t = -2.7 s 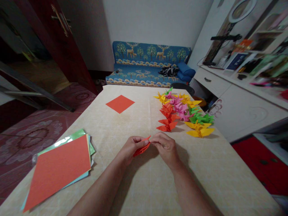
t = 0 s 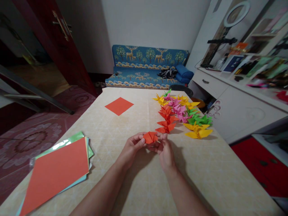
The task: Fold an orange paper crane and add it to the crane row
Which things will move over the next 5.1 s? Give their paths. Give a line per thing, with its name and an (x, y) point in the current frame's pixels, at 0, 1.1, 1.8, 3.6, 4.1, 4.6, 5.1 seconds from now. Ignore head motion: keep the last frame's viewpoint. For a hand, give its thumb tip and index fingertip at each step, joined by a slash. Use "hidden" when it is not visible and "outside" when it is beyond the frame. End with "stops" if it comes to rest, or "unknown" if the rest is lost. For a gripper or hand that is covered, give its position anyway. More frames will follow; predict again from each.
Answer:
orange paper crane: (151, 138) (150, 142) (150, 141) (168, 130) stops
left hand: (147, 139)/(147, 143) (140, 141)/(141, 144) (140, 140)/(141, 142) (162, 131)/(161, 130) stops
right hand: (165, 134)/(154, 135) (159, 140)/(156, 138) (159, 140)/(157, 139) unknown

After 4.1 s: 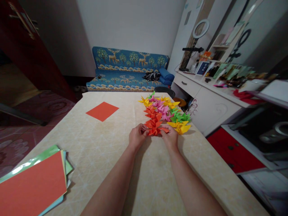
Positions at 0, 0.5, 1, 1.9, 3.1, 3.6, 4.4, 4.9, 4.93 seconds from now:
orange paper sheet: (29, 189) (29, 189) (29, 189) (29, 189) (29, 189) (29, 189) (18, 203) (23, 200) (24, 199)
left hand: (148, 132)/(147, 130) (146, 131)/(146, 130) (147, 131)/(148, 131) (150, 131)/(151, 132) (147, 127)/(148, 128) (135, 122)/(138, 122) (26, 203)/(33, 187) (30, 201)/(32, 189) (30, 201)/(32, 191)
right hand: (162, 130)/(162, 127) (162, 131)/(161, 128) (161, 130)/(160, 129) (160, 130)/(158, 129) (164, 127)/(165, 126) (163, 129)/(161, 130) (148, 139)/(148, 142) stops

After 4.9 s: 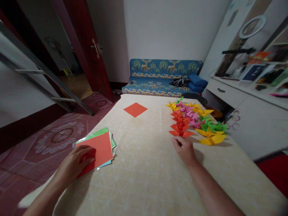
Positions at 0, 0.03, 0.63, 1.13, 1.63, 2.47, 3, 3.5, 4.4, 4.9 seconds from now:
orange paper sheet: (94, 153) (95, 153) (95, 151) (94, 151) (109, 153) (140, 151) (140, 154) (148, 166) (148, 162) (153, 146)
left hand: (94, 156)/(95, 151) (94, 157)/(95, 152) (93, 157)/(94, 160) (98, 166)/(96, 159) (117, 162)/(117, 165) (142, 162)/(141, 157) (130, 173)/(138, 165) unknown
right hand: (173, 139)/(173, 142) (173, 139)/(173, 143) (172, 140)/(171, 144) (172, 140)/(172, 144) (169, 141)/(169, 144) (146, 169)/(145, 167) (149, 173)/(146, 165) (159, 164)/(160, 166) (158, 158)/(158, 149) (164, 144)/(167, 147)

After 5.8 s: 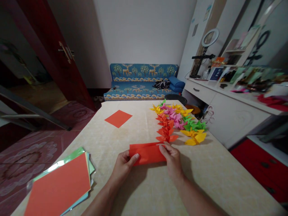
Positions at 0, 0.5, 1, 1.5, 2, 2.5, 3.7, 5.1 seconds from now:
orange paper sheet: (148, 154) (146, 154) (145, 154) (144, 152) (145, 152) (146, 153) (146, 153) (144, 161)
left hand: (140, 154)/(142, 156) (132, 150)/(134, 150) (131, 150)/(131, 150) (129, 149)/(129, 149) (131, 150)/(131, 151) (132, 150)/(131, 151) (129, 149)/(129, 150) (128, 157)/(132, 157)
right hand: (160, 146)/(157, 147) (158, 148)/(158, 146) (159, 146)/(158, 146) (159, 147)/(157, 147) (161, 147)/(162, 151) (162, 146)/(163, 151) (161, 147)/(162, 151) (160, 153)/(158, 150)

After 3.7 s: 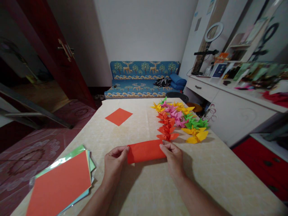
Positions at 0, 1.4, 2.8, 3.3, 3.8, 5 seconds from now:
orange paper sheet: (146, 151) (144, 159) (141, 160) (143, 160) (144, 157) (145, 160)
left hand: (129, 147)/(129, 148) (128, 154)/(132, 154) (129, 170)/(137, 157) (129, 174)/(137, 159) (137, 166)/(140, 159) (140, 170)/(139, 161)
right hand: (161, 145)/(163, 149) (161, 151)/(159, 149) (152, 161)/(151, 154) (165, 166)/(151, 160) (158, 159)/(153, 160) (168, 166)/(163, 168)

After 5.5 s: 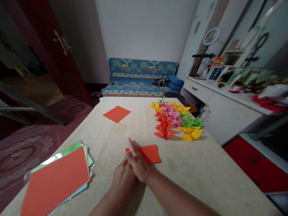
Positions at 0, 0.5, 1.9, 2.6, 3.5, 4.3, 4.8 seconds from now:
left hand: (139, 169)/(144, 160) (143, 163)/(142, 158) (141, 172)/(139, 150) (170, 179)/(166, 149) (141, 170)/(142, 149) (175, 183)/(170, 151) (142, 179)/(139, 151)
right hand: (127, 153)/(130, 138) (151, 168)/(147, 149) (131, 162)/(136, 141) (152, 169)/(150, 149) (114, 157)/(124, 138) (155, 170)/(152, 151) (156, 167)/(154, 148)

